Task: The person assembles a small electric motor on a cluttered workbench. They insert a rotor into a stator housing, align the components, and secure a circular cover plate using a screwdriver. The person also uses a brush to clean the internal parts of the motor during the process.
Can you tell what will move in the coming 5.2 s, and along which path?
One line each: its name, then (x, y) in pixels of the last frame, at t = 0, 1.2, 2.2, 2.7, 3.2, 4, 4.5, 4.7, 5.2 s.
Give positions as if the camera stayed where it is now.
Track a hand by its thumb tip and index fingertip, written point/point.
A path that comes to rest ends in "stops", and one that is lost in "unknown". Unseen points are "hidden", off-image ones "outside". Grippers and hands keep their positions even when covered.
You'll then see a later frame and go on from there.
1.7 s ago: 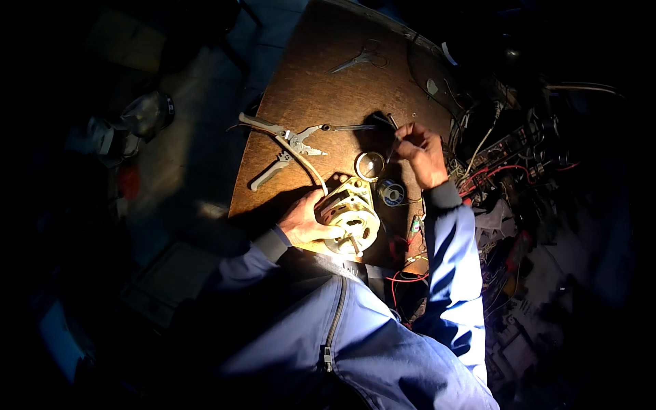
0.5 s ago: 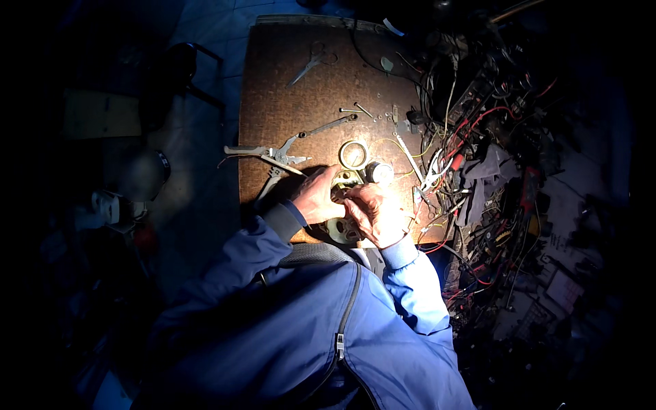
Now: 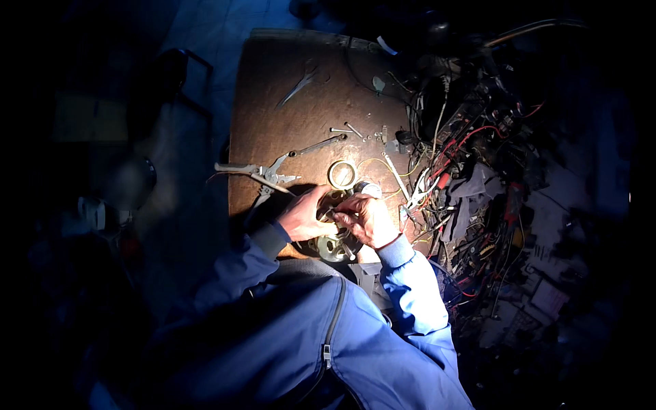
long metal bolt: (355, 130) (355, 130) (355, 130) (355, 130) (354, 158) (353, 207) hidden hidden hidden
left hand: (334, 229)/(331, 188) (338, 230)/(333, 188) (338, 231)/(329, 188) (334, 234)/(325, 196) (325, 237)/(308, 198) (316, 233)/(303, 196) (320, 237)/(305, 197) stops
right hand: (337, 219)/(340, 211) (341, 223)/(344, 216) (340, 217)/(344, 211) (381, 156)/(382, 148) (360, 134)/(356, 119) (353, 211)/(354, 203) (351, 212)/(352, 207) (350, 214)/(350, 210) (354, 215)/(356, 214)

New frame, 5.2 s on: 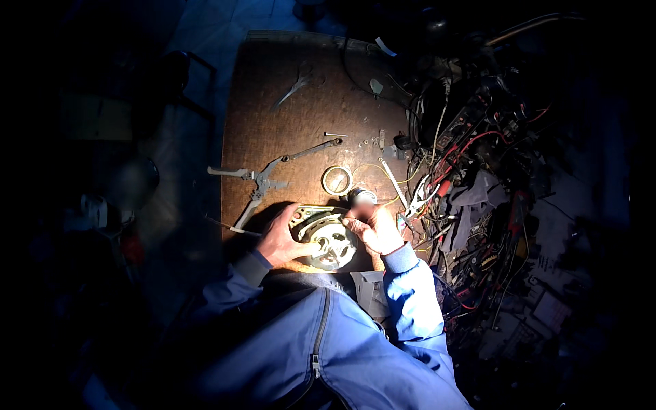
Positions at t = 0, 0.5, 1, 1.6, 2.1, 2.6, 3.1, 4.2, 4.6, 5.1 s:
metal electric motor: (327, 239) (327, 239) (325, 240) (325, 241) (327, 242) (316, 231) (317, 231) (320, 237) (284, 237) (288, 238)
long metal bolt: (335, 134) (335, 134) (335, 134) (336, 134) (381, 141) (359, 245) (354, 244) hidden hidden hidden
left hand: (315, 248)/(302, 204) (316, 250)/(305, 205) (315, 249)/(302, 203) (317, 252)/(303, 208) (311, 252)/(298, 209) (306, 241)/(304, 212) (303, 242)/(299, 212) (306, 252)/(288, 219) (274, 258)/(260, 223) (277, 261)/(260, 222)
right hand: (348, 224)/(350, 222) (349, 224)/(351, 228) (348, 221)/(355, 214) (343, 142)/(340, 128) (375, 157)/(379, 148) (365, 248)/(372, 245) (353, 246)/(357, 241) (350, 241)/(351, 236) (320, 237)/(323, 233) (403, 171)/(411, 162)

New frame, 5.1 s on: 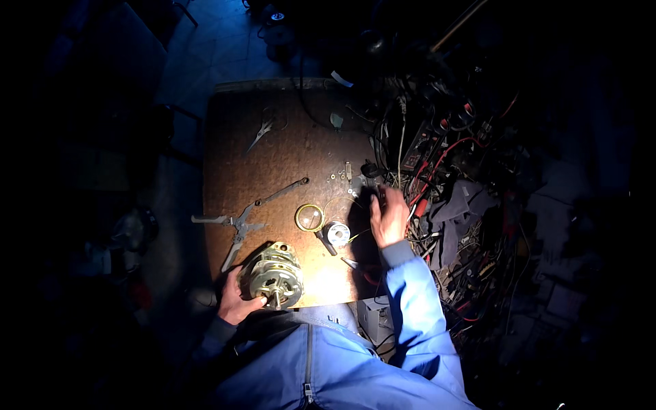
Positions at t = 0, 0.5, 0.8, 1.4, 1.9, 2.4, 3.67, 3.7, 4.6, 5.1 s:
blue and white solder spool: (337, 234) (337, 234) (337, 234) (337, 234) (337, 234) (337, 234) (337, 234) (337, 234) (338, 236) (301, 204)
thin white strip with yellow wire: (369, 211) (369, 211) (369, 211) (369, 211) (369, 211) (369, 211) (369, 211) (369, 211) (369, 211) (352, 197)
left hand: (263, 299)/(246, 265) (265, 301)/(247, 265) (263, 301)/(248, 266) (261, 299)/(251, 265) (255, 297)/(246, 263) (257, 291)/(253, 269) (236, 267)/(238, 261) (239, 270)/(240, 263) (253, 284)/(253, 277) (252, 282)/(251, 272)
right hand: (374, 199)/(381, 189) (385, 218)/(388, 196) (409, 230)/(402, 212) (367, 270)/(370, 264) (360, 276)/(371, 264) (356, 263)/(364, 263) (325, 278)/(325, 271) (321, 282)/(322, 273) (332, 246)/(346, 224) (298, 218)/(311, 196)

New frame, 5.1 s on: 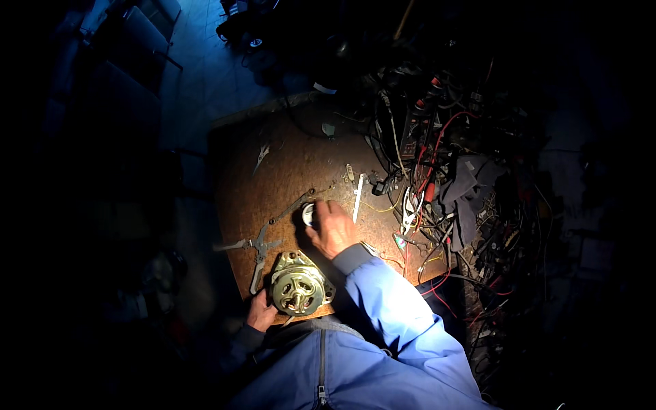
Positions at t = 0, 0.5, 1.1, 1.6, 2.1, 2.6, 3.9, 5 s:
blue and white solder spool: (310, 214) (286, 227) stops
right hand: (310, 228)/(319, 205) (297, 239)/(289, 210) (322, 203)/(315, 187) (313, 200)/(306, 190) (351, 235)/(355, 232) (332, 310)/(338, 311) (325, 304)/(326, 299) (322, 301)/(331, 301)

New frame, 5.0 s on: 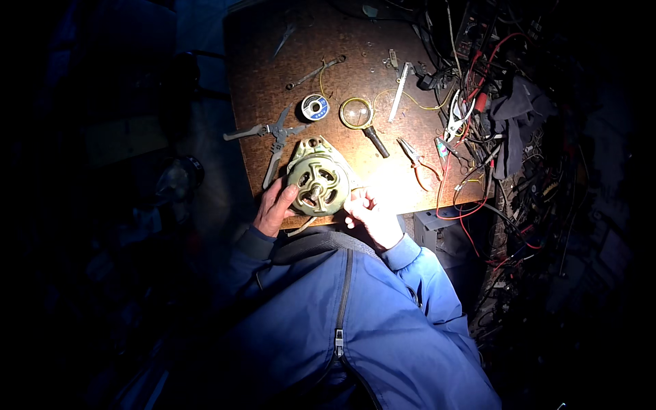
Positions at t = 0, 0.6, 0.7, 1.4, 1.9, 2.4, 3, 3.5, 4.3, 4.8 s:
metal electric motor: (318, 181) (315, 180) (316, 180) (315, 177) (320, 183) (330, 184) (341, 187) (343, 198) (340, 207) (338, 206)
left hand: (292, 186)/(299, 175) (290, 181)/(302, 174) (289, 181)/(300, 175) (289, 180)/(292, 169) (293, 165)/(299, 160) (316, 172)/(313, 159) (332, 192)/(324, 160) (336, 215)/(336, 180) (344, 231)/(334, 194) (344, 229)/(336, 185)
right hand: (346, 204)/(357, 205) (354, 200)/(360, 200) (367, 193)/(369, 191) (346, 183)/(346, 171) (337, 200)/(352, 183) (344, 215)/(357, 189) (367, 213)/(365, 176) (386, 82)/(381, 70) (355, 192)/(351, 187) (359, 197)/(348, 194)

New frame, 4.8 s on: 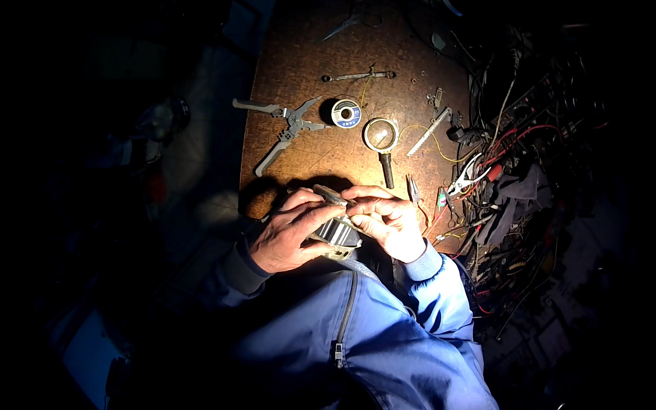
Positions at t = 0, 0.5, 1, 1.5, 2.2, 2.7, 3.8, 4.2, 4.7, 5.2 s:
left hand: (330, 249)/(342, 207) (327, 246)/(339, 208) (326, 246)/(337, 211) (331, 250)/(344, 213) (336, 249)/(347, 212) (340, 248)/(351, 210) (342, 250)/(354, 203) (339, 248)/(350, 196) stops
right hand: (357, 223)/(347, 216) (358, 232)/(348, 219) (419, 140)/(422, 136) (422, 120)/(422, 111) (358, 221)/(352, 213) (359, 222)/(356, 214) (354, 215)/(362, 213) (355, 217)/(353, 204) (349, 215)/(355, 206) (348, 210)/(352, 202)

